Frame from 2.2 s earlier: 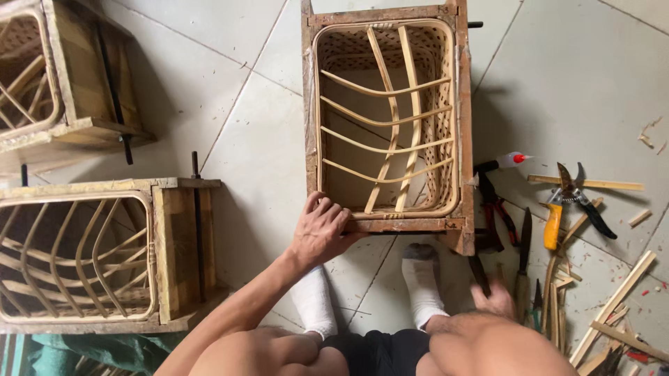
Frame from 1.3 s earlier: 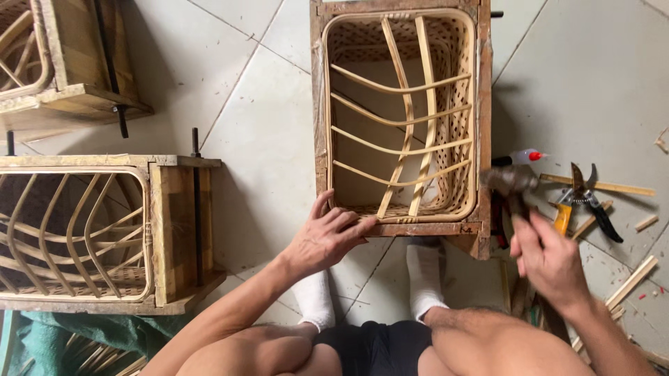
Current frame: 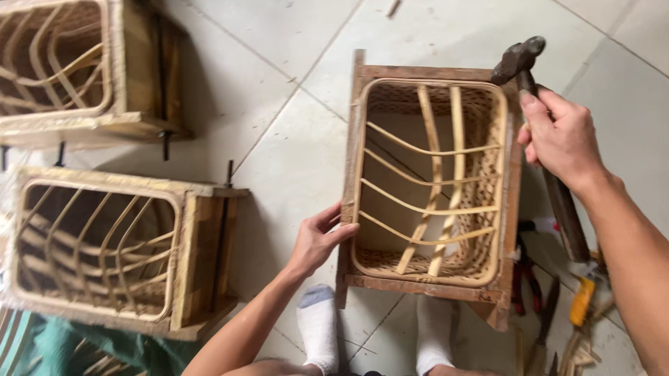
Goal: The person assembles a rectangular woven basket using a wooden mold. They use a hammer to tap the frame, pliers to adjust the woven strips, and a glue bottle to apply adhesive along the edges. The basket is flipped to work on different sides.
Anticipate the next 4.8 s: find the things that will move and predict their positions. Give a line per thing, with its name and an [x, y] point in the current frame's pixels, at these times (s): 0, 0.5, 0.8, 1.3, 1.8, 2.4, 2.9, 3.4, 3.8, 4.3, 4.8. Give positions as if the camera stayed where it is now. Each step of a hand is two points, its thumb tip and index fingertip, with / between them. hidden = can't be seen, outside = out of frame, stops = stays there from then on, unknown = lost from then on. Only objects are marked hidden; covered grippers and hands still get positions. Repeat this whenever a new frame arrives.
hammer with dark handle: [526, 86] [452, 77] [391, 84] [378, 74] [362, 136] [368, 245] [363, 273] [373, 198] [429, 336] [439, 327] [533, 317]
left hand: [354, 227]/[348, 199] [353, 228]/[346, 200] [354, 229]/[344, 202] [352, 229]/[343, 202] [351, 243]/[343, 209] [353, 271]/[349, 227] [354, 272]/[352, 233] [335, 243]/[348, 235] [335, 244]/[333, 226] [374, 302]/[368, 257] [367, 292]/[392, 277]
right hand: [521, 99]/[519, 120] [458, 89]/[453, 99] [405, 92]/[404, 101] [390, 93]/[387, 91] [382, 147]/[373, 134] [388, 249]/[376, 220] [383, 274]/[372, 244] [392, 209]/[388, 194] [459, 347]/[445, 312] [456, 343]/[450, 310] [534, 338]/[529, 314]

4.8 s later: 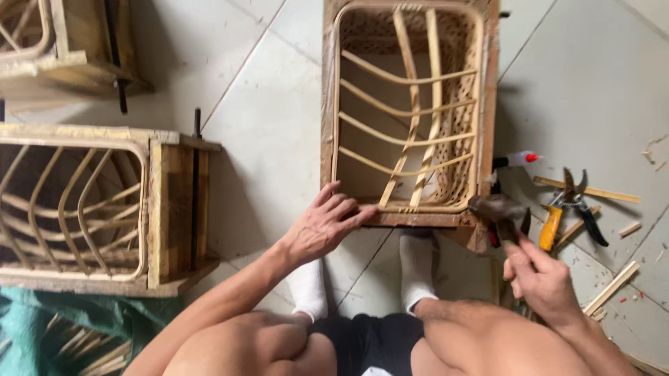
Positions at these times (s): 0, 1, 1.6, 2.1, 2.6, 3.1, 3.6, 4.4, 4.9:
hammer with dark handle: [508, 230] [469, 282] [463, 276] stops
red and black pliers: [494, 193] [494, 193] [494, 193] [557, 171] [358, 24] [345, 27] [369, 36] [455, 33] [461, 34]
left hand: [350, 225]/[374, 206] [365, 236]/[367, 210] [350, 195]/[350, 176] [328, 59]/[323, 54] [331, 44]/[323, 36] [339, 45]/[326, 37] [337, 45]/[325, 33] [378, 27]/[385, 5] [373, 32]/[382, 4]
right hand: [508, 256]/[504, 237] [473, 295]/[475, 297] [509, 229]/[517, 204] [551, 206]/[540, 206] [403, 73]/[389, 76] [388, 67]/[384, 77] [408, 86]/[400, 87] [469, 73]/[455, 79] [476, 75]/[468, 89]

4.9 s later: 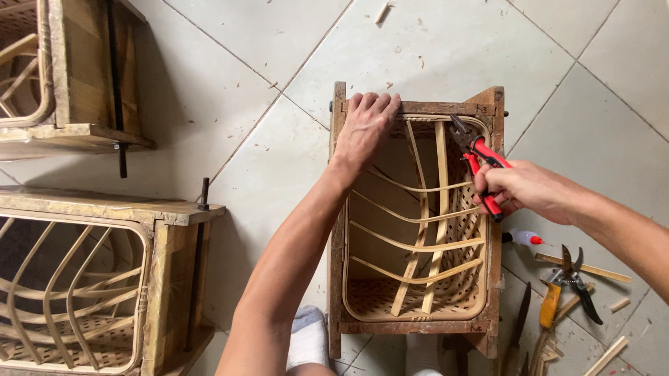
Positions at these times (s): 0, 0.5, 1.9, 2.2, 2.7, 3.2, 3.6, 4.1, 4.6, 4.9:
red and black pliers: [478, 156] [453, 156] [494, 166] stops
glue bottle with red cap: [526, 238] [526, 238] [526, 238] [526, 238] [526, 238] [526, 238] [526, 238] [526, 238] [526, 238] [506, 227]
left hand: [381, 118]/[392, 94] [381, 117]/[391, 91] [397, 131]/[424, 108] [405, 132]/[425, 110] [401, 133]/[420, 109] [352, 110]/[370, 97] [370, 129]/[392, 104] [349, 287]/[376, 272] [339, 330]/[372, 311] [346, 333]/[368, 311]
right hand: [486, 184]/[476, 192] [456, 186]/[438, 182] [447, 157]/[450, 148] [414, 136]/[412, 132] [412, 128]/[412, 127] [404, 148]/[412, 147] [393, 152]/[389, 142] [512, 252]/[515, 241] [504, 268]/[529, 257] [494, 225]/[517, 219]

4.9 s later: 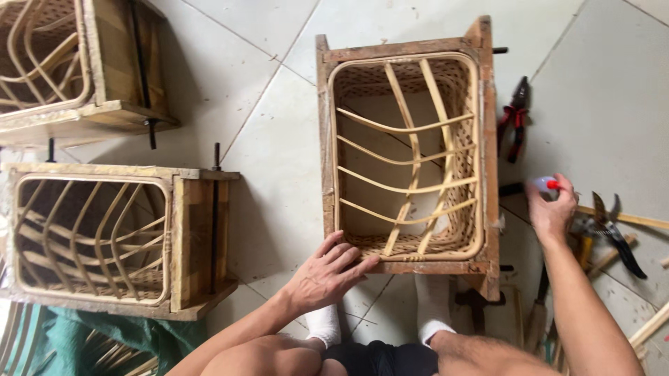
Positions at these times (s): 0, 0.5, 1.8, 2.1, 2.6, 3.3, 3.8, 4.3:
glue bottle with red cap: [544, 184] hidden [404, 52] [402, 51] [398, 52] [436, 50] [464, 43] [496, 43]
left hand: [358, 279]/[376, 254] [330, 209]/[326, 183] [334, 210]/[324, 181] [333, 211]/[324, 181] [334, 210]/[325, 182] [335, 209]/[327, 182] stops
right hand: [531, 184]/[558, 176] [539, 182]/[553, 177] [412, 69]/[415, 45] [412, 63]/[415, 44] [404, 61]/[410, 46] [439, 60]/[450, 46] [467, 53]/[476, 37] [499, 56]/[508, 40]

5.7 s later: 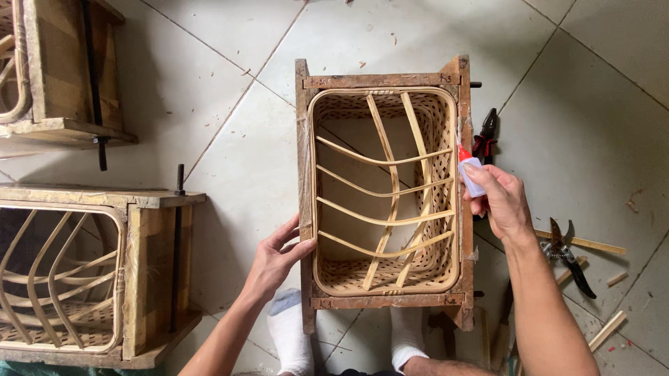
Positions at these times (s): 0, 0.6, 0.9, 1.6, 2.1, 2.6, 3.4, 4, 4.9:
glue bottle with red cap: [471, 175] [473, 209] [473, 215] [475, 263] [470, 282] [472, 323] [472, 320] [459, 322] [432, 326]
left hand: [312, 243]/[303, 211] [313, 243]/[303, 211] [313, 245]/[303, 212] [312, 248]/[302, 215] [311, 252]/[301, 218] [310, 255]/[300, 222] [320, 304]/[299, 243] [320, 304]/[299, 244] [317, 312]/[301, 248]
right hand: [472, 170]/[467, 179] [475, 205]/[467, 213] [476, 213]/[468, 219] [477, 261]/[468, 264] [473, 279]/[466, 284] [473, 318]/[465, 322] [476, 335]/[478, 308] [467, 335]/[467, 310] [436, 339]/[434, 311]

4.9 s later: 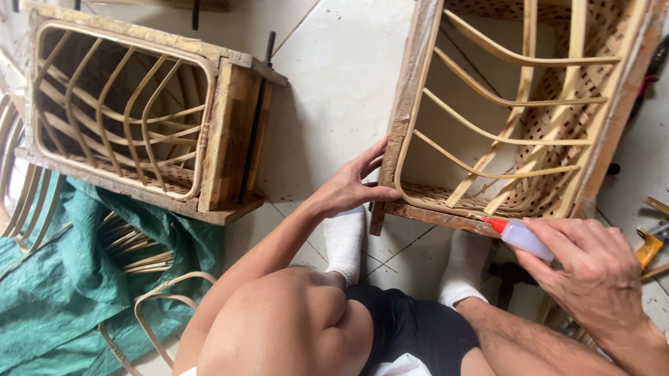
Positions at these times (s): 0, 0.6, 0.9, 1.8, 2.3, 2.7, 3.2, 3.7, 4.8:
glue bottle with red cap: [523, 238] [501, 235] [477, 231] [427, 141] [416, 132] [445, 76] [436, 65] [464, 3] outside
right hand: [522, 254]/[532, 222] [499, 250]/[507, 219] [477, 245]/[485, 218] [448, 134]/[425, 122] [435, 118]/[413, 108] [459, 65]/[442, 57] [452, 52]/[435, 44] outside outside

